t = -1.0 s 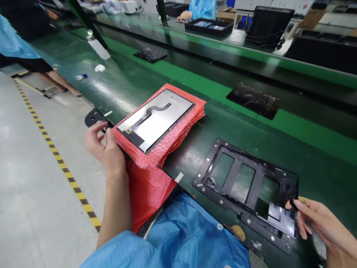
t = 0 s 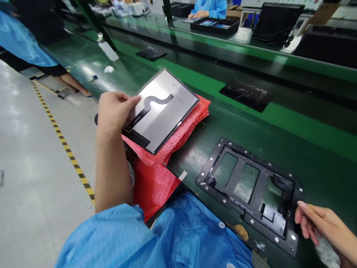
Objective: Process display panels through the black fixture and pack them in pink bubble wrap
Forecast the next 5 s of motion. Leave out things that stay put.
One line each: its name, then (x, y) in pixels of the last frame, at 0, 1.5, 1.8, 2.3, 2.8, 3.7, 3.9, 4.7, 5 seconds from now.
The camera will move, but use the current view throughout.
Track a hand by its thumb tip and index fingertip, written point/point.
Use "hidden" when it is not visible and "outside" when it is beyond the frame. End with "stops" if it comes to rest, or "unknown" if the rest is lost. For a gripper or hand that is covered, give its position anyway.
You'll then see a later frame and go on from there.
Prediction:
display panel with flex cable: (158, 110) (245, 158) (236, 147) (255, 166) (292, 192) (265, 192) (265, 192) (256, 186) (252, 181)
left hand: (138, 97)/(134, 106) (238, 158)/(234, 144) (230, 150)/(234, 136) (252, 162)/(251, 150) (214, 156)/(215, 138) (218, 172)/(223, 153) (219, 173)/(225, 157) (219, 174)/(226, 161) (225, 178)/(234, 165)
right hand: (295, 202)/(297, 227) (332, 209)/(323, 214) outside (268, 198)/(257, 182) (334, 201)/(344, 208) (291, 188)/(299, 190) (291, 188)/(299, 190) unknown

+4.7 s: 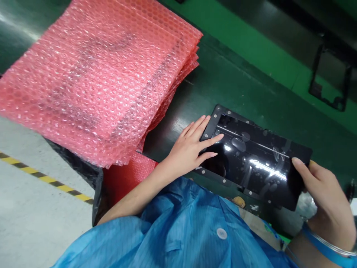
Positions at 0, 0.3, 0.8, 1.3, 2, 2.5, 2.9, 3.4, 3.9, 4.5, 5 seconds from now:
display panel with flex cable: (254, 160) (244, 153) (222, 147) (223, 145) (245, 157) (228, 130) (227, 127) (254, 115) (306, 88) (291, 76) (291, 76)
thin black plastic frame: (331, 74) (331, 74) (331, 74) (331, 74) (331, 74) (331, 74) (331, 74) (331, 74) (331, 74) (274, 10) outside
left hand: (214, 154)/(222, 137) (222, 157)/(231, 141) (261, 199)/(271, 187) (264, 145)/(267, 128) (263, 131)/(267, 119) (229, 86)/(218, 95) (217, 83)/(214, 92) (274, 129)/(253, 122) (332, 69)/(319, 77) (279, 42)/(273, 34) outside

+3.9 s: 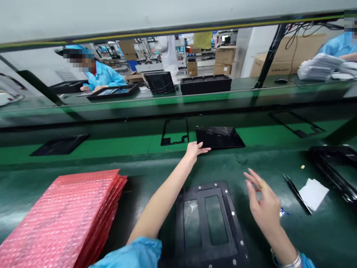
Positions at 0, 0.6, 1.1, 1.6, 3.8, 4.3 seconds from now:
display panel with flex cable: (219, 137) (158, 133) stops
thin black plastic frame: (175, 132) (168, 130) (213, 155) (218, 180) (201, 230) (201, 230)
left hand: (204, 137)/(205, 141) (181, 136)/(176, 134) (230, 180)/(228, 172) (94, 209)/(88, 197) unknown
right hand: (250, 183)/(248, 171) (241, 191)/(231, 185) (229, 201)/(229, 182) (240, 207)/(236, 207) (228, 203)/(237, 213) (207, 208)/(203, 200)

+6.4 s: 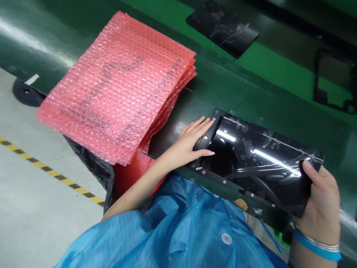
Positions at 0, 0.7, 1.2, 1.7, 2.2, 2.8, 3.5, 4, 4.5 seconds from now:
display panel with flex cable: (262, 164) (262, 164) (259, 164) (255, 161) (232, 152) (226, 147) (235, 151) (235, 118) (237, 117)
left hand: (217, 156)/(216, 122) (214, 157)/(219, 129) (215, 156)/(222, 137) (213, 154)/(221, 137) (263, 207)/(277, 191) (271, 161)/(277, 149) (244, 110)/(236, 103) (213, 83)/(211, 91) (226, 84)/(221, 93)
right hand: (296, 162)/(298, 160) (290, 160)/(294, 156) (289, 159)/(292, 159) (286, 157)/(301, 178) (289, 144)/(300, 157) (289, 140)/(302, 154) (330, 145)/(310, 163) outside/(312, 172) outside/(313, 161)

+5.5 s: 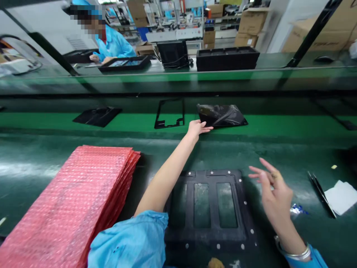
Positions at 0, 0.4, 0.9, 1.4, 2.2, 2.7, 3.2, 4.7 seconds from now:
display panel with flex cable: (222, 115) (207, 113) stops
display panel with flex cable: hidden hidden hidden hidden (93, 192) (90, 191) (86, 190) (180, 183)
thin black plastic frame: (170, 113) (164, 112) (204, 99) (214, 164) (224, 199) (225, 195) stops
pink bubble wrap bag: (70, 207) (70, 207) (70, 207) (70, 207) outside outside stops
left hand: (205, 122)/(202, 119) (177, 123)/(175, 117) (224, 150)/(225, 139) (166, 262)/(181, 235) outside unknown
right hand: (261, 172)/(261, 160) (252, 178)/(244, 169) (240, 184)/(245, 166) (238, 198)/(235, 197) (233, 203)/(245, 210) (235, 194)/(257, 215) (243, 185)/(253, 196) (251, 200)/(253, 202)

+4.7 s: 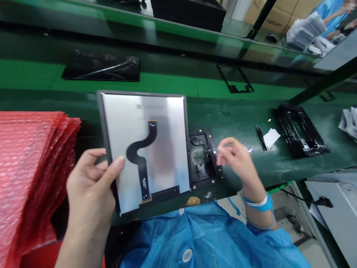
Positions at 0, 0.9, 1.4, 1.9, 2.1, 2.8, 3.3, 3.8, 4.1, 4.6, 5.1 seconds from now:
display panel with flex cable: (146, 153) (186, 156) (204, 158) (204, 160) (204, 159) (202, 159) (193, 159) (179, 164) (176, 165) (182, 163) (185, 166)
left hand: (129, 162)/(109, 153) (113, 170)/(117, 134) (139, 190)/(131, 159) (145, 190)/(137, 162) (145, 189)/(140, 164) (147, 187)/(147, 168) (146, 184)/(148, 167) (212, 189)/(216, 174) (205, 174)/(207, 162) (182, 146)/(179, 139) (118, 143)/(129, 157)

